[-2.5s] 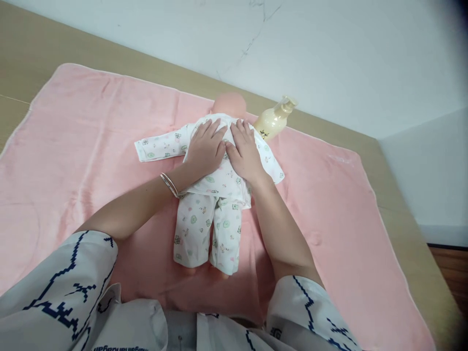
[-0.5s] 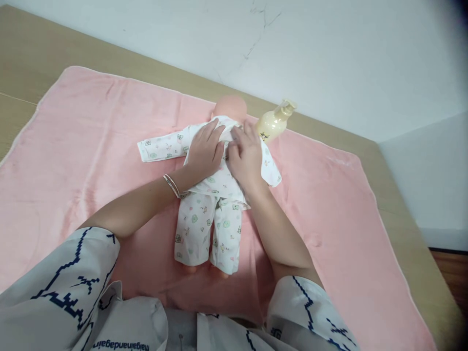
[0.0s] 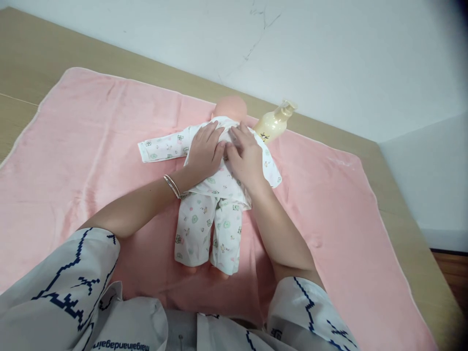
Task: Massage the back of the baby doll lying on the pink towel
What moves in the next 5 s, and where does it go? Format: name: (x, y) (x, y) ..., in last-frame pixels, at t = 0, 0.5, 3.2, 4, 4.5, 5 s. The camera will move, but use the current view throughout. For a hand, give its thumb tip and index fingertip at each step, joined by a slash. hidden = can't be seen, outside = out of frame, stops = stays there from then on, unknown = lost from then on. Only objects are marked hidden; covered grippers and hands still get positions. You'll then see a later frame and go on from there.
left hand: (223, 141)/(224, 129) (222, 139)/(223, 130) (353, 207)/(349, 175) unknown

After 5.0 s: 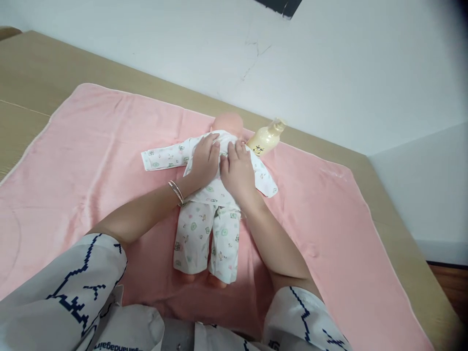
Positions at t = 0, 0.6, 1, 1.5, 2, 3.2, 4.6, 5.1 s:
left hand: (218, 139)/(223, 134) (229, 154)/(234, 147) (221, 153)/(223, 143) (222, 154)/(224, 144) (219, 154)/(219, 141) (220, 154)/(220, 145) stops

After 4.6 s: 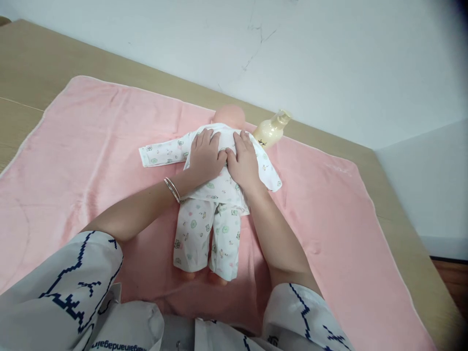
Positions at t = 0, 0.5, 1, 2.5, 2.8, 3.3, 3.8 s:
left hand: (221, 151)/(220, 136) (219, 151)/(221, 140) (219, 152)/(220, 147) (223, 142)/(220, 132) (222, 143)/(220, 133) (234, 142)/(233, 138) (259, 80)/(279, 95)
right hand: (228, 149)/(234, 134) (231, 152)/(230, 143) (232, 153)/(229, 151) (231, 147)/(230, 133) (229, 150)/(226, 138) (253, 137)/(253, 114) (268, 123)/(277, 103)

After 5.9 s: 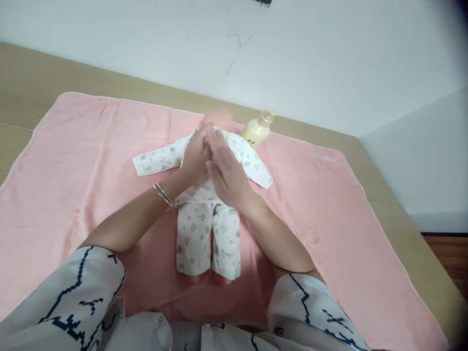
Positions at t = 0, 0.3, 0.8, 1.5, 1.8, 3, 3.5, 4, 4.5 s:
left hand: (218, 133)/(219, 123) (204, 137)/(204, 130) (203, 137)/(207, 132) (210, 137)/(212, 135) (216, 145)/(213, 138) (214, 151)/(214, 142) (214, 153)/(214, 144) (214, 157)/(215, 150) (208, 151)/(211, 140)
right hand: (208, 161)/(202, 132) (211, 149)/(204, 138) (216, 148)/(214, 135) (214, 159)/(210, 142) (223, 148)/(222, 138) (219, 154)/(221, 139) (220, 156)/(223, 141) (220, 158)/(221, 143) (215, 153)/(216, 139)

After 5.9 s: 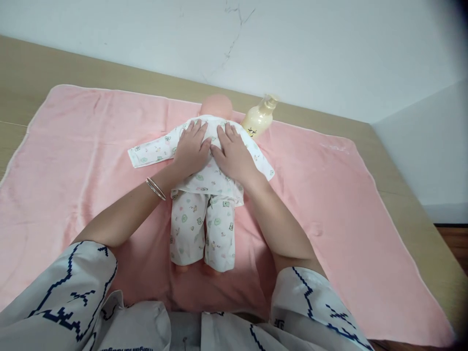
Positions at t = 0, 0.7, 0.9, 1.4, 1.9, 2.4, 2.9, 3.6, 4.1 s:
left hand: (208, 139)/(209, 126) (210, 142)/(210, 131) (210, 145)/(212, 144) (209, 147)/(211, 145) (208, 139)/(207, 126) (208, 140)/(207, 126) (225, 140)/(225, 137) (252, 79)/(261, 86) (231, 81)/(252, 92)
right hand: (213, 147)/(218, 128) (217, 147)/(219, 130) (217, 154)/(213, 139) (218, 149)/(212, 142) (217, 142)/(215, 126) (214, 146)/(210, 130) (222, 136)/(221, 128) (251, 120)/(264, 91) (253, 119)/(266, 91)

